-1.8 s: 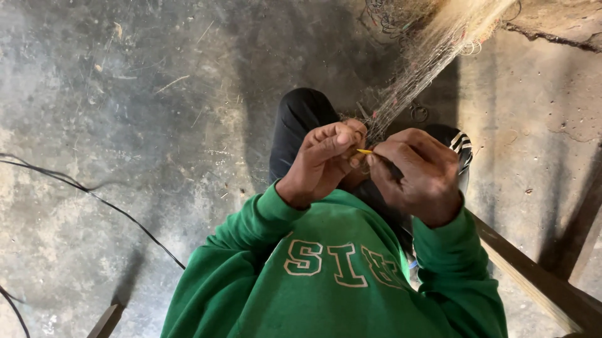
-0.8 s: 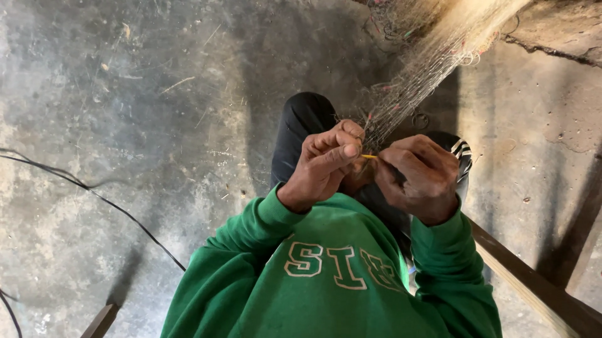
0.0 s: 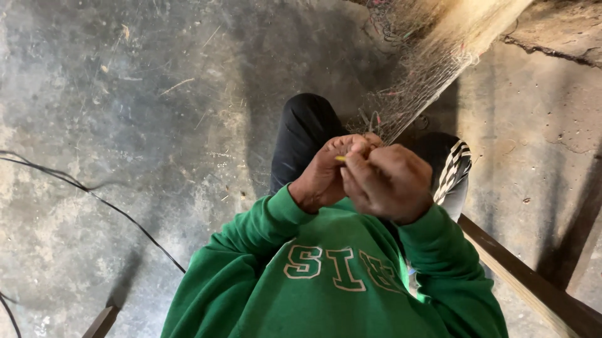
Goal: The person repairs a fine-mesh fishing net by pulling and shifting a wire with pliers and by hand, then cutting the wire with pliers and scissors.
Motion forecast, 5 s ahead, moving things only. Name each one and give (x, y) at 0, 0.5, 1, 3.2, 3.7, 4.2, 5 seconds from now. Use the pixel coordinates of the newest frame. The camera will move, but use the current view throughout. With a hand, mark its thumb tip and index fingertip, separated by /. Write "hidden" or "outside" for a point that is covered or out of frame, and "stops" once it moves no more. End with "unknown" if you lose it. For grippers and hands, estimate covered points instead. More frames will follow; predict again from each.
fine-mesh fishing net: (447, 49) (446, 50) (439, 51) (434, 55) (438, 50) (456, 22) (449, 52)
yellow netting needle: (342, 160) (310, 230) (365, 180) (375, 160) (369, 168) (380, 172) (529, 141)
left hand: (363, 139)/(362, 148) (357, 161)/(358, 156) (360, 172)/(354, 160) (362, 176)/(355, 156) (359, 177)/(355, 143) (361, 170)/(355, 139) (367, 174)/(353, 168)
right hand: (360, 166)/(353, 159) (289, 272)/(289, 262) (395, 192)/(390, 181) (389, 154)/(391, 164) (370, 163)/(376, 170) (374, 163)/(373, 163) (561, 139)/(553, 130)

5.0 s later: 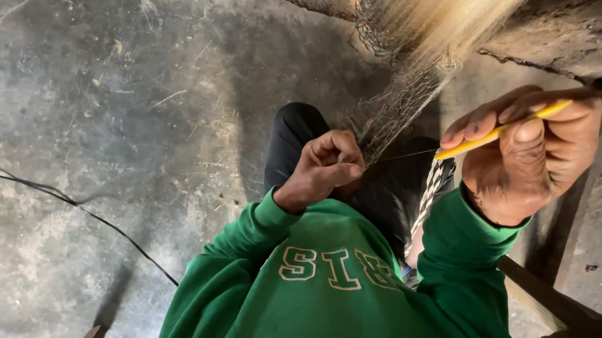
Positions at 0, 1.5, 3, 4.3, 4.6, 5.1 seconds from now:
fine-mesh fishing net: (428, 54) (427, 53) (431, 38) (424, 34) (434, 25) (444, 40)
yellow netting needle: (503, 130) (305, 151) (294, 158) (297, 164) (290, 149) (349, 145)
blue-handled scissors: hidden (386, 138) (347, 208) (336, 176) (358, 198) hidden
left hand: (359, 170)/(346, 165) (289, 123)/(308, 152) (282, 128)/(309, 120) (293, 136)/(313, 125) (285, 117)/(307, 114) (369, 128)/(361, 136)
right hand: (529, 125)/(523, 119) (328, 172)/(337, 179) (359, 238)/(333, 211) (337, 202)/(323, 181) (358, 223)/(346, 197) (357, 155)/(355, 154)

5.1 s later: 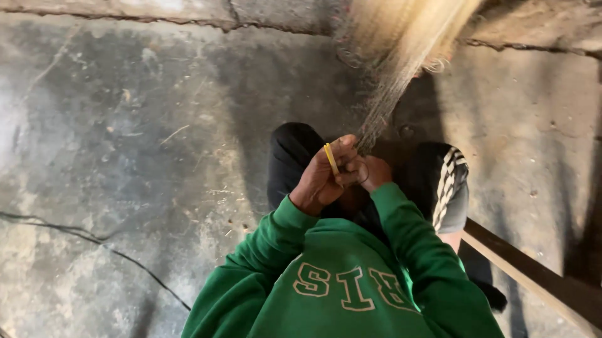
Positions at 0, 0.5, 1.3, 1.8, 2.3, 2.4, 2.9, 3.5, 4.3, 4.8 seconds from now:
fine-mesh fishing net: (406, 45) (401, 54) (409, 56) (402, 57) (403, 55) (403, 56) (402, 68) (395, 70) (398, 60) (424, 25)
yellow netting needle: (331, 160) (339, 171) (342, 168) (336, 169) (352, 171) (365, 176) (381, 189) (373, 191) (368, 188) (375, 148)
left hand: (348, 140)/(342, 149) (342, 144)/(343, 152) (327, 131)/(330, 136) (323, 138)/(329, 142) (324, 140)/(330, 148) (319, 138)/(324, 145) (324, 139)/(324, 145) (312, 142)/(311, 140) (313, 146)/(307, 137) (252, 114)/(250, 108)
right hand: (353, 165)/(352, 164) (382, 149)/(364, 149) (396, 148)/(391, 153) (385, 148)/(377, 154) (369, 150)/(364, 158) (374, 153)/(370, 161) (378, 169)/(383, 173) (367, 171)/(373, 175) (360, 169)/(363, 172) (369, 137)/(365, 149)

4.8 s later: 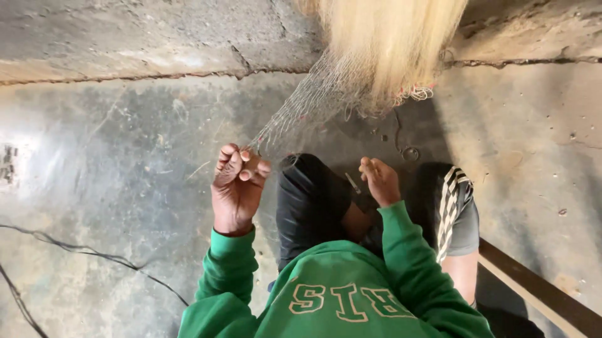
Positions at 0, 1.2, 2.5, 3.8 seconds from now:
fine-mesh fishing net: (376, 61) (362, 72) (376, 73) (330, 82)
left hand: (236, 156)/(233, 151) (268, 177)/(263, 172) (327, 177)/(351, 176) (159, 214)/(172, 216)
right hand: (363, 159)/(362, 170) (350, 146)/(331, 164) (362, 185)/(359, 185) (458, 98)/(440, 91)

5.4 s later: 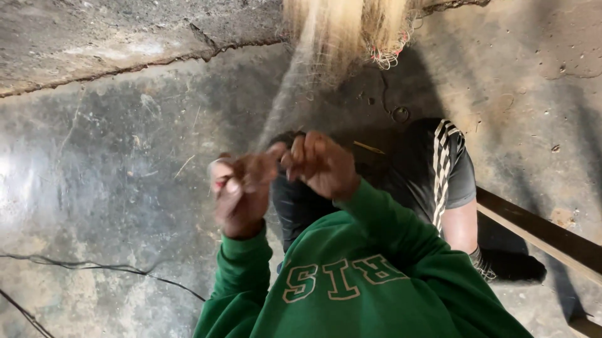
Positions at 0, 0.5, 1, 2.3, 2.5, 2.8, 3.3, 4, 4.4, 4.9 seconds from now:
fine-mesh fishing net: (339, 47) (324, 60) (360, 50) (343, 59) (370, 62) (366, 69) (351, 71) (363, 87) (362, 93) (351, 86)
left hand: (237, 186)/(235, 188) (181, 186)/(188, 169) (311, 156)/(347, 147) (233, 119)/(245, 119) (297, 150)/(309, 149) (324, 152)/(337, 150) (293, 158)/(304, 154) (285, 158)/(303, 165) (290, 161)/(301, 165) (317, 178)/(326, 181)
right hand: (318, 145)/(312, 158) (425, 65)/(411, 65) (352, 175)/(343, 162) (403, 142)/(390, 141) (384, 160)/(376, 153) (351, 168)/(346, 159) (363, 159)/(361, 162) (401, 153)/(391, 155) (412, 158)/(404, 161) (337, 177)/(337, 168)

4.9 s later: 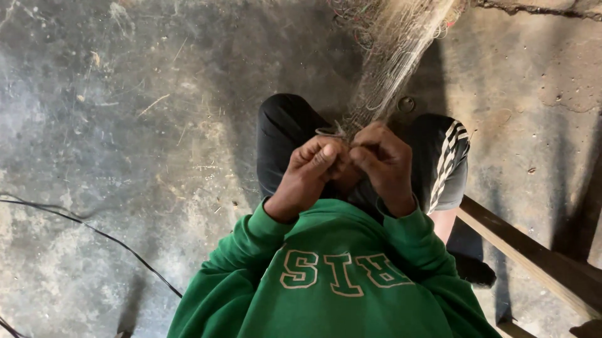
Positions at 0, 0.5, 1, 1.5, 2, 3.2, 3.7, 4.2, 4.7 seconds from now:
fine-mesh fishing net: (400, 45) (394, 56) (416, 42) (422, 31) (414, 35) (415, 42) (416, 43) (419, 37) (412, 49)
left hand: (327, 145)/(336, 150) (280, 115)/(291, 120) (309, 93)/(322, 102) (339, 109)/(378, 115) (321, 106)/(348, 114) (355, 136)/(352, 106) (353, 130)/(353, 103) (370, 143)/(362, 113) (376, 156)/(368, 124)
right hand: (355, 147)/(355, 137) (404, 136)/(408, 148) (439, 156)/(429, 150) (430, 171)/(416, 167) (434, 169)/(420, 168) (416, 170)/(402, 171) (404, 170)/(392, 172) (415, 164)/(405, 158) (397, 162)/(395, 161)

